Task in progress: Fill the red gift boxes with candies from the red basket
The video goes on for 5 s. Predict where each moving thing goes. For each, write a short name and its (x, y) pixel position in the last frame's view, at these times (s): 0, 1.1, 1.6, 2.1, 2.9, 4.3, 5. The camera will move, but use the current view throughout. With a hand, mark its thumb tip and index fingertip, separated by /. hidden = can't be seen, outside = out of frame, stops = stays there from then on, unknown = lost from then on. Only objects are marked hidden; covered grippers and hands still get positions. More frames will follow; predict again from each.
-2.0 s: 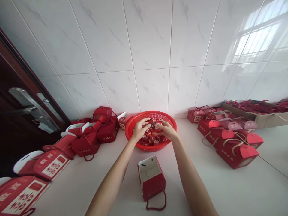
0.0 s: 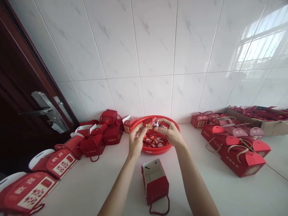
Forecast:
small red gift box with cord handles: (155, 182) (155, 181) (154, 169) stops
handful of red wrapped candies: (154, 125) (159, 145) (153, 155) (152, 151) (152, 141) (153, 139) (158, 134)
left hand: (147, 127)/(146, 124) (150, 166)/(145, 171) (143, 164)/(150, 155) (142, 163)/(149, 154) (147, 161)/(150, 153) (149, 136)/(149, 128) (154, 151)/(155, 151)
right hand: (155, 128)/(157, 124) (160, 150)/(158, 143) (154, 161)/(151, 157) (151, 157)/(148, 153) (150, 149)/(145, 139) (154, 141)/(153, 136) (156, 122)/(157, 132)

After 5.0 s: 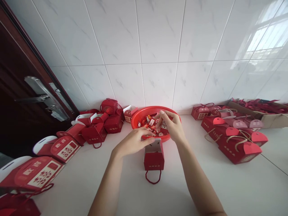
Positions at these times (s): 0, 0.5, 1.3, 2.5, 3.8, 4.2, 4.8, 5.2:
small red gift box with cord handles: (153, 155) (153, 155) (153, 155) (153, 156) (153, 164) (153, 165) (156, 165) (157, 166)
handful of red wrapped candies: (160, 123) (155, 119) (153, 121) hidden hidden hidden hidden hidden
left hand: (156, 139)/(157, 139) (154, 126)/(153, 132) (153, 123)/(155, 125) (145, 151)/(151, 143) (152, 153)/(155, 150) (154, 155)/(156, 146) (156, 158)/(150, 154) (159, 159)/(149, 157)

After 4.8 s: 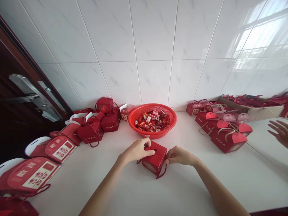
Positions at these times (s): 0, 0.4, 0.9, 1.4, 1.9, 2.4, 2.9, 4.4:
small red gift box with cord handles: (154, 158) (155, 159) (156, 159) (165, 155) (181, 144) (237, 148) (228, 137) (223, 132)
left hand: (154, 152)/(148, 148) (157, 153)/(148, 151) (157, 140)/(159, 132) (171, 139)/(170, 124) (192, 192)/(198, 178) outside outside (196, 213)/outside
right hand: (165, 162)/(170, 164) (173, 151)/(171, 147) (163, 143)/(161, 134) (162, 136)/(162, 130) (192, 130)/(191, 126) (246, 129)/(250, 127) (235, 120)/(238, 120) (197, 129)/(196, 127)

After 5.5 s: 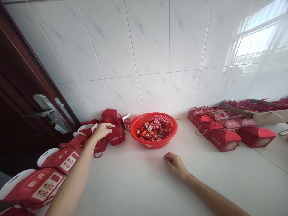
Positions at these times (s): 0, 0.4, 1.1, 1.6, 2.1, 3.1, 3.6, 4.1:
small red gift box with cord handles: (116, 135) (141, 160) (161, 163) (160, 167) (160, 172) (155, 175) stops
left hand: (114, 130)/(115, 128) (132, 154)/(136, 159) (164, 173)/(160, 183) (159, 168)/(157, 168) (159, 180)/(152, 180) (158, 186)/(155, 153) (158, 186)/(154, 151) (157, 191)/(156, 156)
right hand: (168, 162)/(165, 161) (166, 154)/(166, 156) (160, 166)/(159, 150) (166, 162)/(165, 155) (169, 164)/(163, 164) (170, 169)/(163, 158) (170, 171)/(157, 156) (170, 172)/(158, 160)

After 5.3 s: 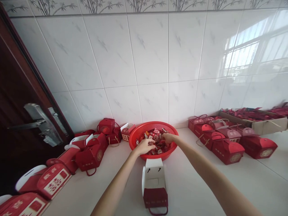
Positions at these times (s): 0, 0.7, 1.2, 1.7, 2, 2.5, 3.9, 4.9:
left hand: (156, 147)/(156, 143) (152, 136)/(151, 136) (152, 135)/(150, 135) (149, 134)/(147, 135) (148, 134)/(145, 129) (150, 136)/(149, 131) (148, 133)/(147, 133) (145, 132)/(143, 130)

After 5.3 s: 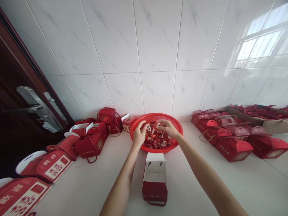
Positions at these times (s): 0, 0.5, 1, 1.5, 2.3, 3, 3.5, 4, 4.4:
handful of red wrapped candies: (147, 127) (149, 129) (147, 127) (147, 128) (148, 128) (147, 128) (145, 125) (147, 149) (146, 154)
left hand: (146, 125)/(147, 122) (153, 129)/(153, 126) (149, 127)/(148, 124) (149, 127)/(148, 125) (149, 128)/(148, 125) (148, 127)/(146, 123) (147, 127)/(144, 121) (152, 153)/(152, 137) (152, 154)/(155, 139)
right hand: (156, 127)/(156, 125) (154, 128)/(153, 129) (156, 144)/(153, 138) (161, 147)/(156, 145) (158, 149)/(157, 146) (158, 145)/(158, 142) (159, 128)/(160, 127) (156, 150)/(155, 144) (153, 151)/(155, 151)

